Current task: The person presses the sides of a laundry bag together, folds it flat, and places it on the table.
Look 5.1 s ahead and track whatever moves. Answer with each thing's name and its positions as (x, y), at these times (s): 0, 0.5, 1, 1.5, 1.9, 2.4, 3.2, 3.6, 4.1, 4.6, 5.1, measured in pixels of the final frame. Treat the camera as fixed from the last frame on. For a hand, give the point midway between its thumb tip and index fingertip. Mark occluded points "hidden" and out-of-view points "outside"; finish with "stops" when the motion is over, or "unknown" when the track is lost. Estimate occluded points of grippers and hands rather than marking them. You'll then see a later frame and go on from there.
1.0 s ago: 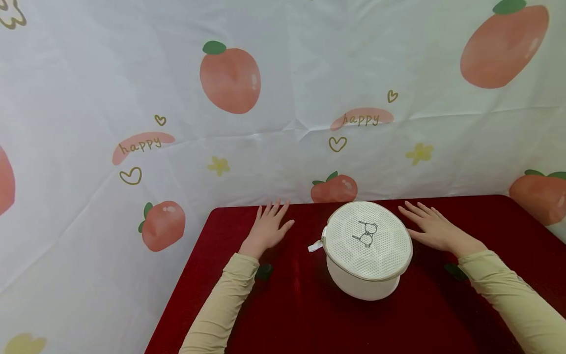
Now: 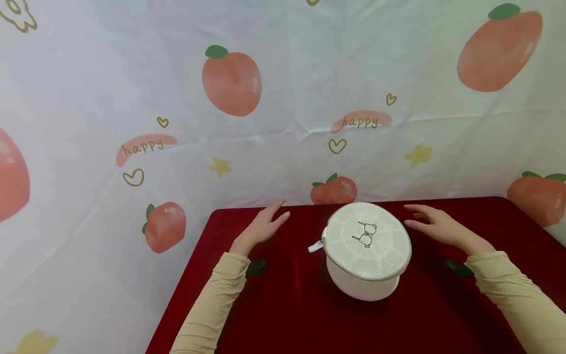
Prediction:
left hand: (284, 208) (284, 202) (292, 204) (303, 209) (311, 216) (323, 226) (326, 230) (328, 233) (327, 234) (326, 240) (327, 244)
right hand: (405, 216) (409, 211) (412, 208) (414, 212) (409, 219) (406, 225) (401, 227) (398, 229) (393, 231) (389, 239) (388, 242)

